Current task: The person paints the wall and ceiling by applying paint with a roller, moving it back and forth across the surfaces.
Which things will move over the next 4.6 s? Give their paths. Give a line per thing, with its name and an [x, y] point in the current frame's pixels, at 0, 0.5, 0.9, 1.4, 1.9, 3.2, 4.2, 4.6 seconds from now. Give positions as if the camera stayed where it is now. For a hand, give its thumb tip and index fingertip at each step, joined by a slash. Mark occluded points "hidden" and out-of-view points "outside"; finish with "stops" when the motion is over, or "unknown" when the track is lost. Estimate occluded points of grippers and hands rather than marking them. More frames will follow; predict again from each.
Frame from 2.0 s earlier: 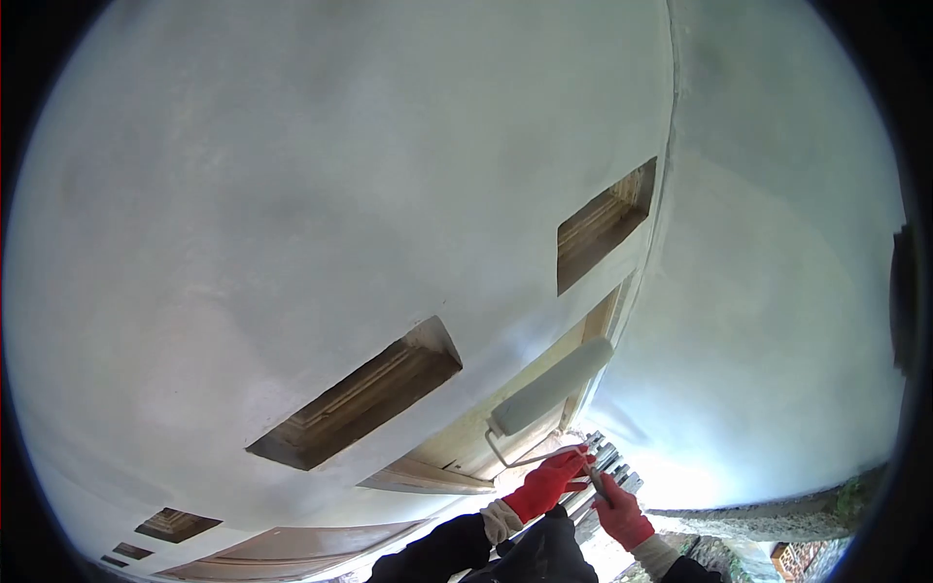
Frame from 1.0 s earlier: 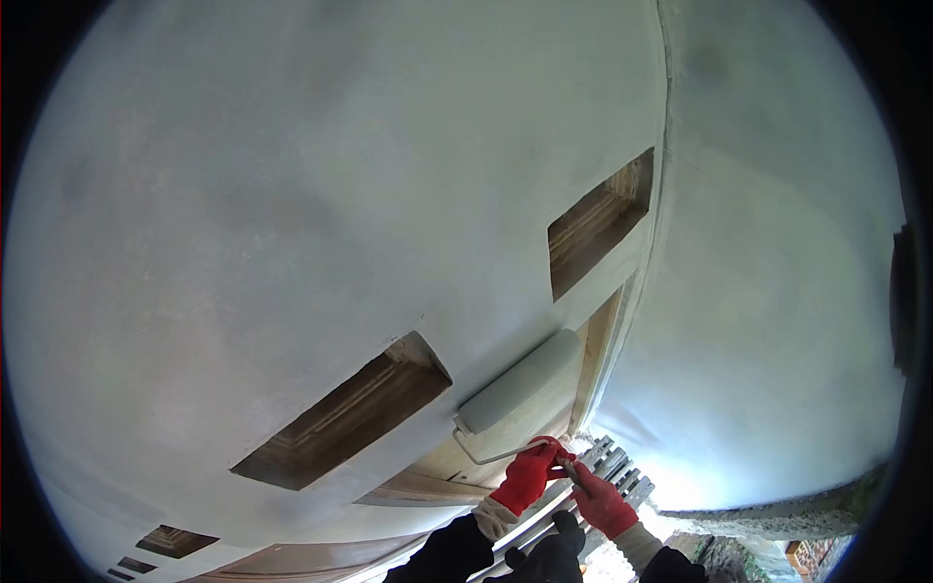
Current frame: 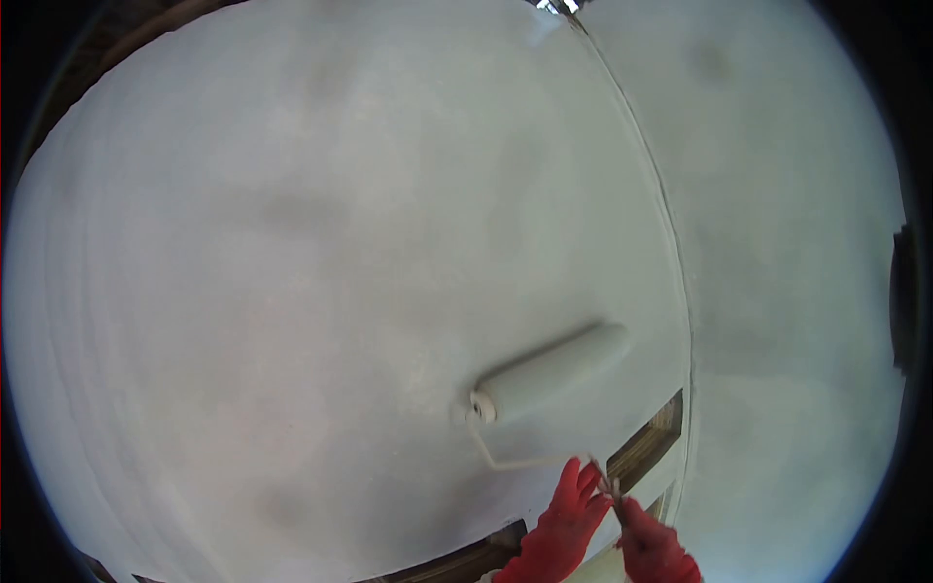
paint roller: [551, 373] [401, 40] outside outside [515, 56] [494, 526] [267, 61] outside
left hand: [601, 502]/[577, 460] [502, 499]/[481, 435] [389, 485]/[375, 435] [398, 548]/[379, 500] outside/[492, 559] outside outside/[346, 555] [273, 546]/[275, 488]
right hand: [631, 531]/[628, 494] [500, 124]/[495, 100] outside outside [622, 461]/[659, 366] outside [373, 181]/[369, 142] outside

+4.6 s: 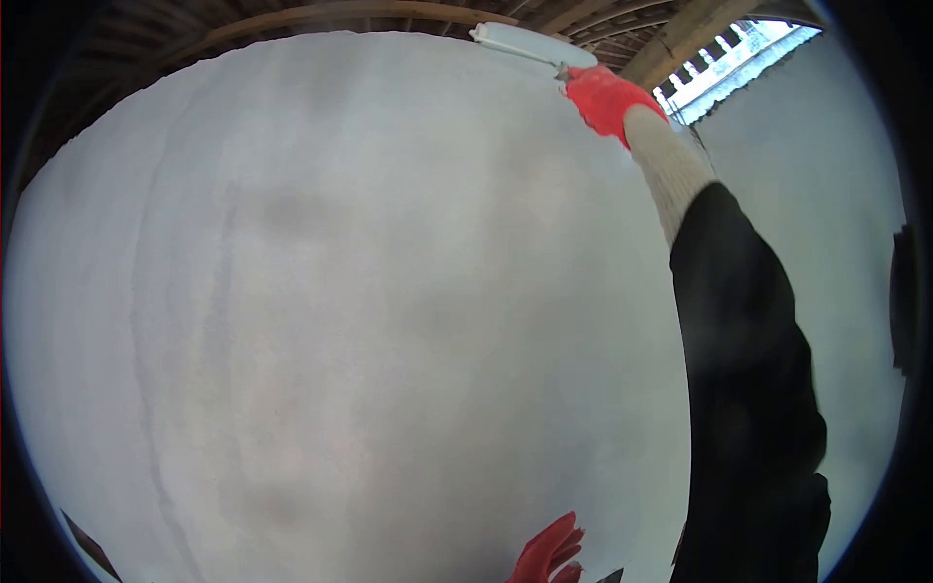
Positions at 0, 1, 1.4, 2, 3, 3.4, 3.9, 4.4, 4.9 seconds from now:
paint roller: [535, 47] [635, 386] [594, 573] [578, 582] [540, 215] [481, 48] [506, 50] [591, 281] outside
left hand: [575, 567]/[567, 524] outside/[617, 581] outside outside outside/[574, 543] [509, 578]/[512, 536] outside/[454, 548] outside outside
right hand: [570, 99]/[568, 79] [664, 568]/[680, 528] outside outside [629, 396]/[627, 348] [527, 100]/[529, 85] [507, 77]/[514, 58] [641, 543]/[662, 491] outside

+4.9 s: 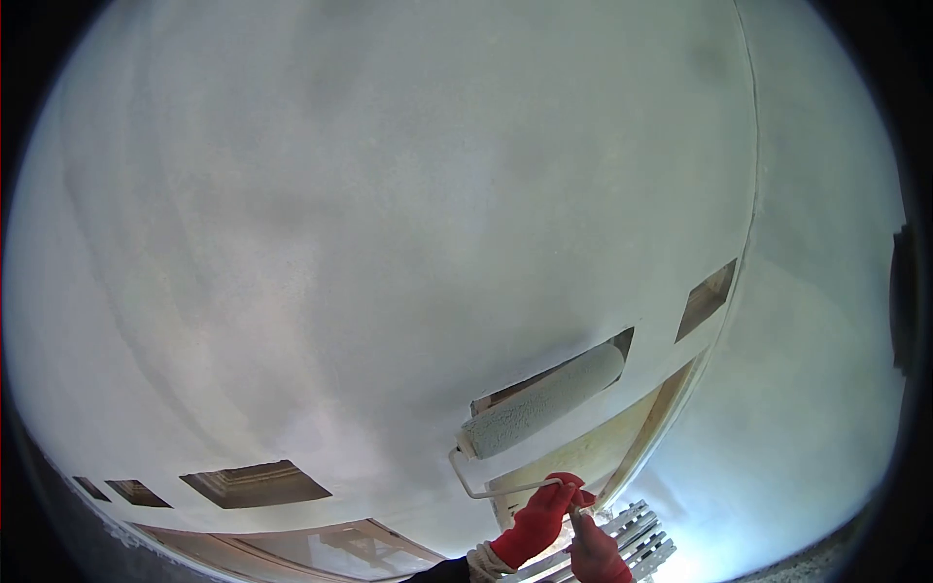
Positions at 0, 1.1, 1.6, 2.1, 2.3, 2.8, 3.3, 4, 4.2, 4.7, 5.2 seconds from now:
paint roller: [542, 401] [516, 288] outside hidden hidden hidden [615, 343] [669, 379] [692, 364] [703, 358] [705, 344]
left hand: [567, 482]/[579, 480] [551, 425]/[549, 398] [470, 478]/[454, 394] [288, 399]/[268, 323] [234, 405]/[222, 336] [403, 439]/[401, 391] [640, 431]/[644, 450] [681, 429]/[682, 447] [708, 410]/[711, 421] [724, 393]/[727, 394] [725, 376]/[728, 377]
right hand: [580, 540]/[582, 511] [557, 503]/[562, 462] [543, 198]/[532, 98] unknown

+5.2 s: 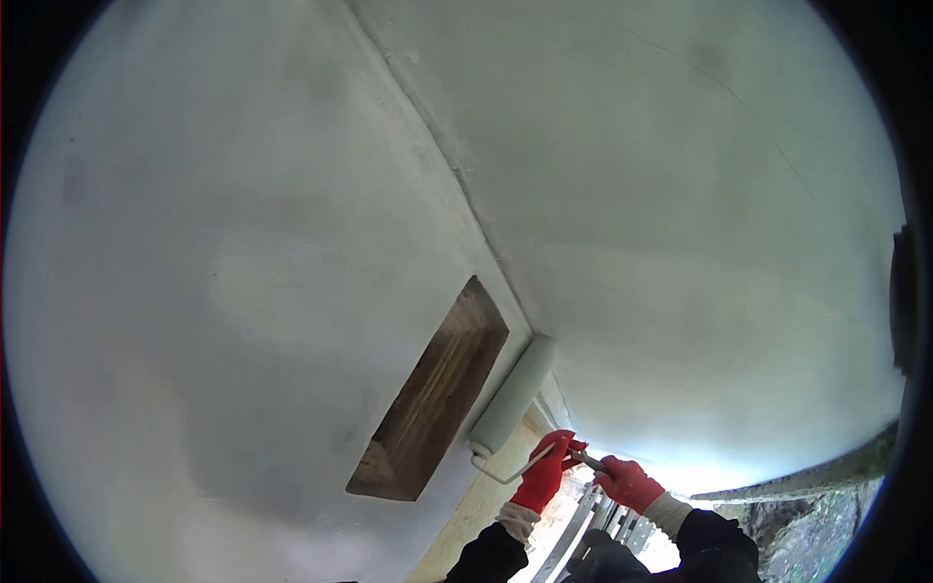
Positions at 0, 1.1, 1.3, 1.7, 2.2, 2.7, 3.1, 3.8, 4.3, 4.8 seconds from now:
paint roller: [513, 395] [485, 372] [463, 342] [452, 328] [434, 295] [459, 335] [518, 408] hidden hidden hidden
left hand: [563, 437]/[572, 431] [541, 420]/[548, 413] [523, 402]/[531, 395] [519, 391]/[527, 384] [518, 364]/[528, 358] [568, 427]/[552, 407] [620, 461]/[600, 450] unknown
right hand: [597, 476]/[600, 470] [581, 464]/[577, 443] [556, 451]/[565, 434] [560, 442]/[563, 417] [589, 416]/[573, 389] [611, 450]/[606, 431] [602, 453]/[604, 438] unknown

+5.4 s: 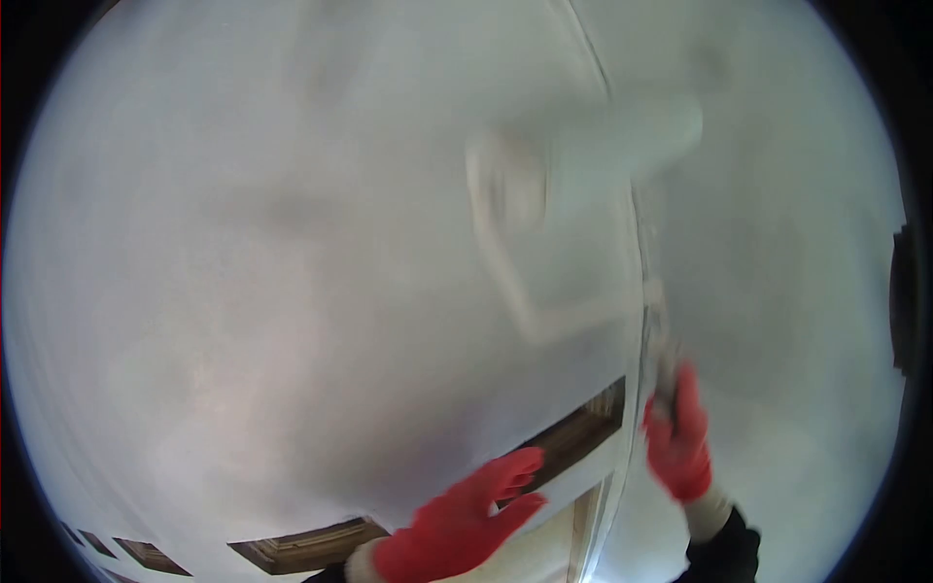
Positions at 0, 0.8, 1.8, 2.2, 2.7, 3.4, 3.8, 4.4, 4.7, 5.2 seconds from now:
paint roller: [598, 156] [586, 413] outside hidden hidden [535, 226] [540, 525] [524, 495] [495, 436] outside
left hand: [539, 498]/[536, 449] [614, 471]/[623, 474] [560, 545]/[558, 443] [192, 574]/[140, 416] unknown
right hand: [658, 406]/[679, 352] [625, 530]/[632, 495] [689, 249]/[674, 149] unknown

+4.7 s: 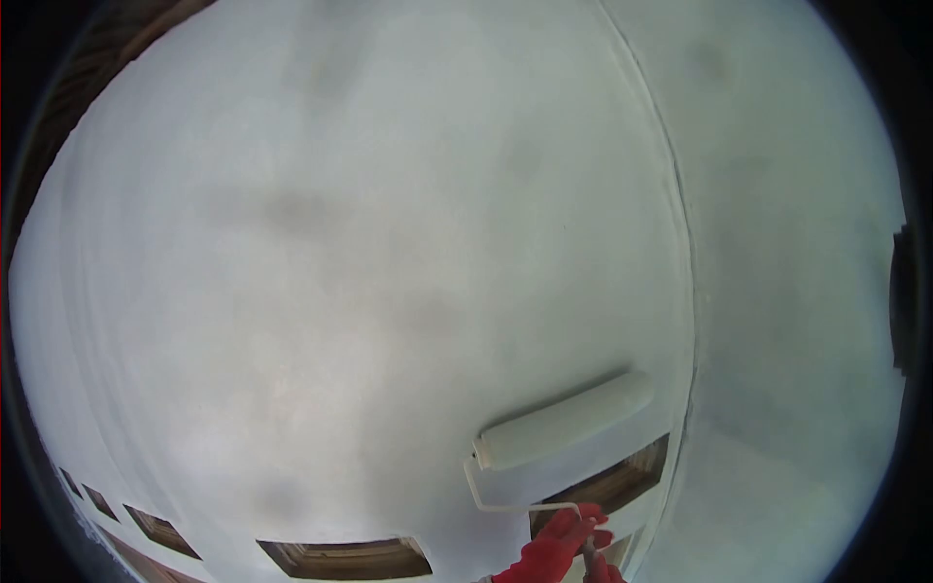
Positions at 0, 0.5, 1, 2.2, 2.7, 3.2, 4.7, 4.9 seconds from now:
paint roller: [564, 421] [482, 139] outside [563, 442] [555, 503] [551, 460] outside hidden
left hand: [590, 523]/[598, 513] [470, 497]/[480, 443] [355, 430]/[360, 372] [557, 549]/[563, 515] [565, 571]/[573, 572] [560, 538]/[571, 540] [347, 324]/[347, 270] [351, 376]/[352, 326]
right hand: outside/[596, 549] [563, 377]/[567, 313] outside [587, 560]/[573, 552] outside outside/[565, 572] outside [400, 17]/[411, 6]

